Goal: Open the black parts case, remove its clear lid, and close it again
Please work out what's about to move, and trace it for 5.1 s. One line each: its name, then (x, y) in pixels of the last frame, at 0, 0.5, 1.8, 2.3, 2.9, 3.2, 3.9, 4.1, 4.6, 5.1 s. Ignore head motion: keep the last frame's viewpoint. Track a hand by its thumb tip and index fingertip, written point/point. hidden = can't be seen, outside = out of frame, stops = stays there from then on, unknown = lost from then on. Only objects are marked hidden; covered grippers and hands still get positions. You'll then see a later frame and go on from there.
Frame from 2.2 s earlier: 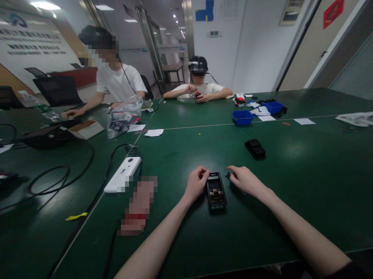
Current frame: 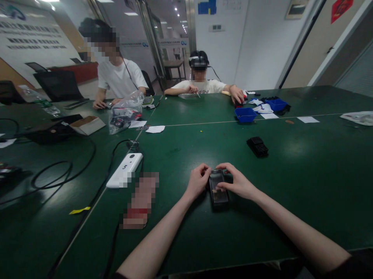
black parts case: (219, 190) (219, 189) (283, 167) (286, 169) stops
black parts case: (257, 146) (257, 146) (257, 146) (257, 146) (256, 145) (255, 145) (214, 171) (213, 175) (216, 182) (216, 183)
left hand: (213, 169)/(211, 175) (215, 172)/(212, 173) (214, 168)/(211, 171) (214, 169)/(212, 172) (214, 169)/(212, 172) (214, 169)/(212, 172) (203, 162)/(206, 161) (203, 162)/(206, 164) (209, 165)/(208, 169) (210, 165)/(208, 170)
right hand: (219, 184)/(216, 170) (218, 185)/(215, 169) (275, 169)/(272, 156) (278, 172)/(274, 161) (254, 149)/(258, 137) (255, 147)/(258, 136) (221, 167)/(214, 164) (218, 171)/(212, 168) (233, 160)/(230, 157) (242, 156)/(252, 148)

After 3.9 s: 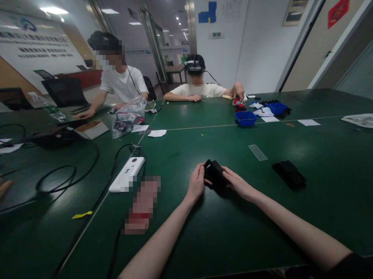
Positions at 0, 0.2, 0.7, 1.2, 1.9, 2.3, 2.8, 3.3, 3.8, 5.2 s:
black parts case: (215, 175) (215, 179) (217, 186) (218, 187) stops
clear plastic lid: (258, 153) (258, 153) (258, 153) (256, 151) (240, 159) (226, 168) (226, 169) (217, 183) (218, 184) (219, 187)
left hand: (205, 166)/(208, 165) (205, 166)/(207, 168) (211, 169)/(210, 173) (211, 169)/(210, 174) (211, 169)/(212, 174) stops
right hand: (222, 171)/(215, 167) (220, 175)/(213, 172) (235, 163)/(231, 161) (244, 160)/(253, 151) (241, 163)/(241, 160) (229, 172)/(224, 163) (227, 170)/(227, 154) (219, 184)/(217, 167) (220, 185)/(217, 168) (221, 186)/(217, 171)

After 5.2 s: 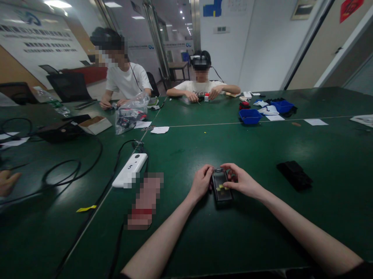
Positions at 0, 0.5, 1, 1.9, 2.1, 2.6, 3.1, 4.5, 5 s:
black parts case: (294, 174) (294, 174) (294, 174) (294, 174) (294, 174) (294, 174) (294, 174) (263, 162) (226, 186)
black parts case: (221, 188) (221, 185) (221, 177) (259, 149) (261, 149) (263, 149) stops
clear plastic lid: (222, 186) (222, 184) (222, 176) hidden hidden hidden hidden hidden hidden
right hand: (224, 185)/(220, 170) (223, 182)/(220, 169) (223, 176)/(219, 161) (260, 153)/(256, 147) (260, 152)/(257, 147) (262, 155)/(257, 150) (265, 156)/(270, 149) (260, 153)/(258, 147) (229, 171)/(225, 175)

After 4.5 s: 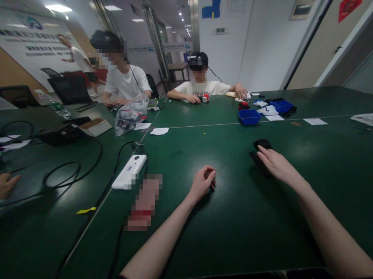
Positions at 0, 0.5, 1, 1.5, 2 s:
black parts case: (262, 163) (225, 187) (222, 191) stops
clear plastic lid: hidden (289, 174) (289, 174) (284, 175) (279, 176)
right hand: (259, 153)/(257, 148) (228, 172)/(224, 175) (225, 176)/(223, 180) (265, 157)/(271, 160) (255, 168)/(253, 168)

